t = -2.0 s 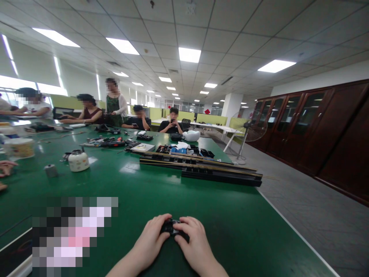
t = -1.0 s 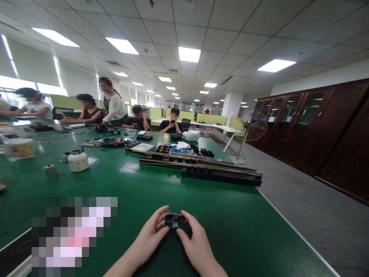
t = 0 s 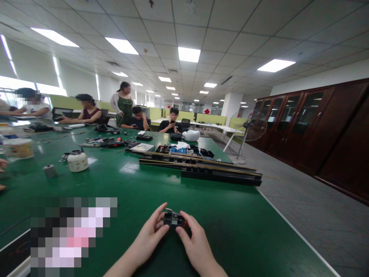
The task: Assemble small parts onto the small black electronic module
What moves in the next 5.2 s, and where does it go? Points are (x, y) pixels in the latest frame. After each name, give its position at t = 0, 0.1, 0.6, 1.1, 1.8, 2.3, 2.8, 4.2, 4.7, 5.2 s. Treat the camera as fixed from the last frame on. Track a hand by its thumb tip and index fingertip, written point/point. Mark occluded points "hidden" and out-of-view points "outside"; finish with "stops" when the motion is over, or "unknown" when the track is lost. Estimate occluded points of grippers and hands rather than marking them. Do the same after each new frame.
small dark gray part: hidden hidden hidden hidden hidden (194, 212) (202, 210) hidden hidden hidden
left hand: (169, 224)/(168, 204) (170, 225)/(168, 203) (171, 226)/(170, 212) (172, 229)/(170, 212) (171, 228)/(170, 211) (171, 228)/(170, 211) (170, 228)/(169, 210) (171, 229)/(170, 212) (171, 229)/(169, 209) (170, 226)/(170, 207)
right hand: (179, 228)/(179, 213) (180, 227)/(180, 212) (181, 225)/(181, 211) (178, 232)/(177, 218) (180, 226)/(178, 221) (194, 216)/(193, 207) (201, 212)/(204, 204) (177, 231)/(173, 222) (180, 230)/(179, 215) (181, 230)/(180, 213)

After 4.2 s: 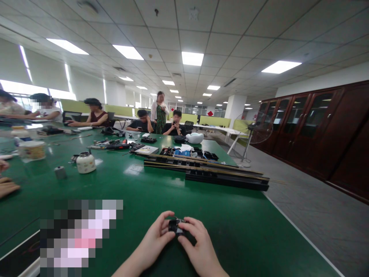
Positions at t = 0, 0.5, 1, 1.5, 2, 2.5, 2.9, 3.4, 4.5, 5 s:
left hand: (176, 233)/(175, 216) (176, 233)/(174, 213) (175, 231)/(175, 211) (174, 230)/(175, 209) (174, 231)/(174, 209) (173, 230)/(173, 208) (173, 230)/(174, 208) (173, 229)/(173, 207) (174, 230)/(174, 212) (174, 229)/(174, 211)
right hand: (182, 236)/(178, 226) (185, 234)/(184, 219) (186, 234)/(185, 217) (186, 235)/(185, 218) (185, 235)/(184, 219) (185, 236)/(184, 220) (185, 236)/(184, 220) (185, 234)/(184, 220) (186, 229)/(183, 224) (195, 222)/(195, 213)

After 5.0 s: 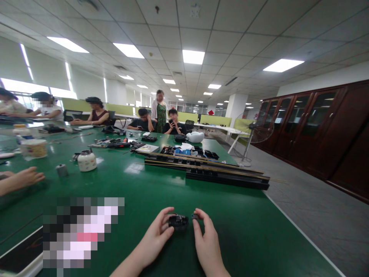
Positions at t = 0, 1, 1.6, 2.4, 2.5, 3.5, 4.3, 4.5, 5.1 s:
right hand: (196, 220)/(195, 211) (201, 217)/(202, 208) (197, 219)/(196, 211) (183, 230)/(180, 223) (182, 231)/(180, 224) (183, 234)/(179, 226) (184, 233)/(182, 219) (185, 232)/(182, 219) (187, 230)/(185, 217)

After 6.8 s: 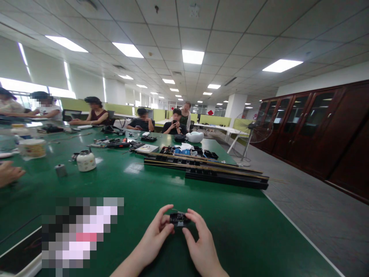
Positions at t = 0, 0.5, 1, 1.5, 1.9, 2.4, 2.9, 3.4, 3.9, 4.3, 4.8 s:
small dark gray part: hidden hidden hidden hidden hidden (190, 217) (200, 213) (205, 212) (202, 213) (188, 219) hidden
right hand: (188, 229)/(185, 216) (186, 231)/(183, 218) (184, 231)/(181, 223) (184, 231)/(181, 224) (184, 229)/(181, 223) (192, 223)/(190, 216) (200, 217)/(198, 210) (205, 216)/(204, 208) (201, 217)/(202, 209) (189, 224)/(187, 217) (183, 229)/(181, 223)

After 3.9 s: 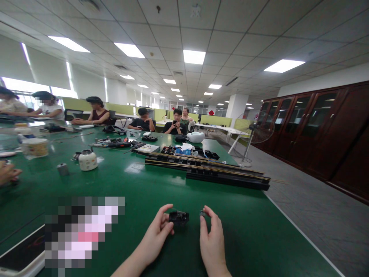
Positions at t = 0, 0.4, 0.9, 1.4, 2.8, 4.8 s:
small dark gray part: (203, 213) (189, 219) hidden hidden hidden hidden
right hand: (202, 217)/(203, 209) (190, 224)/(188, 218) (184, 229)/(182, 223) (183, 232)/(181, 223) (187, 231)/(185, 216) (190, 225)/(191, 213)

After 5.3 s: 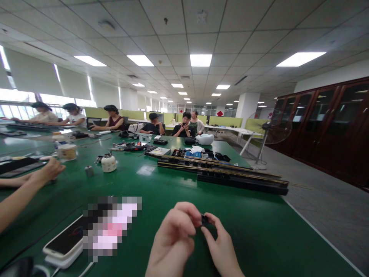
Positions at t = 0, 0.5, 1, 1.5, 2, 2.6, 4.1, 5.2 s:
small black electronic module: (204, 220) (194, 220) (190, 225) (190, 226) (190, 227) (190, 227) (191, 222) (190, 223)
right hand: (205, 227)/(205, 215) (203, 229)/(202, 215) (199, 236)/(194, 221) (197, 236)/(193, 230) (197, 234)/(194, 229) (197, 235)/(193, 229) (214, 219)/(212, 211) (197, 230)/(195, 224)

